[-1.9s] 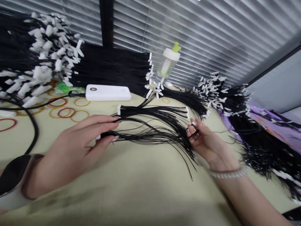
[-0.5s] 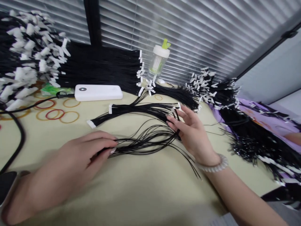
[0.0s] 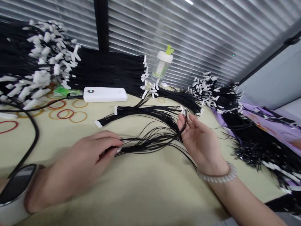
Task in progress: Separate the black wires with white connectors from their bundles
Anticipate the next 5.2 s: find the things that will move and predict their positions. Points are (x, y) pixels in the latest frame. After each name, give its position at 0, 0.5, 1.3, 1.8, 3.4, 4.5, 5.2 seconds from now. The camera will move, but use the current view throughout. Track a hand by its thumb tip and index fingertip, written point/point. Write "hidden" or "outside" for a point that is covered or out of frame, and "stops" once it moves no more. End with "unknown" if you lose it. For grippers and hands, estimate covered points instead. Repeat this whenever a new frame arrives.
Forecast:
bundle of black wires with white connectors: (154, 141) (151, 143) (142, 147) (144, 149) (152, 154) (152, 151) (153, 150)
left hand: (120, 150)/(123, 146) (116, 146)/(120, 146) (113, 148)/(114, 151) (118, 147)/(118, 148) (109, 134)/(112, 136) (112, 149)/(113, 153) (114, 146)/(117, 146)
right hand: (193, 118)/(191, 115) (174, 131)/(170, 116) (156, 179)/(162, 180) (154, 178)/(160, 183) (169, 151)/(166, 152) (169, 155)/(167, 155) (169, 154)/(166, 155)

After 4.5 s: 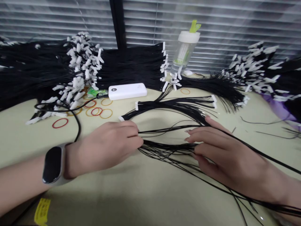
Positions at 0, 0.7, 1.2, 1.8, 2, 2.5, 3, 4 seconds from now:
bundle of black wires with white connectors: (178, 149) (179, 148) (178, 148) (179, 147) (178, 147) (178, 147) (180, 157) (180, 157)
left hand: (135, 144)/(136, 147) (137, 142)/(140, 141) (137, 141)/(138, 139) (137, 140)/(139, 140) (137, 140)/(139, 141) (138, 140)/(137, 140) (133, 141)/(138, 148) (117, 116)/(124, 125)
right hand: (200, 156)/(197, 156) (200, 155)/(196, 156) (200, 152)/(196, 154) (199, 151)/(195, 153) (199, 152)/(195, 154) (197, 150)/(195, 150) (199, 148)/(197, 150) (199, 157)/(190, 162)

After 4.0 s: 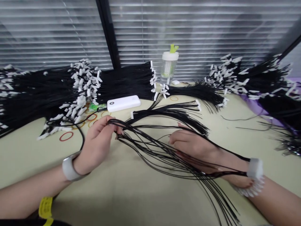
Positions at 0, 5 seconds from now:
bundle of black wires with white connectors: (165, 151) (159, 124)
left hand: (115, 124)/(120, 130) (89, 105)/(82, 112)
right hand: (179, 149)/(174, 155) outside/(226, 87)

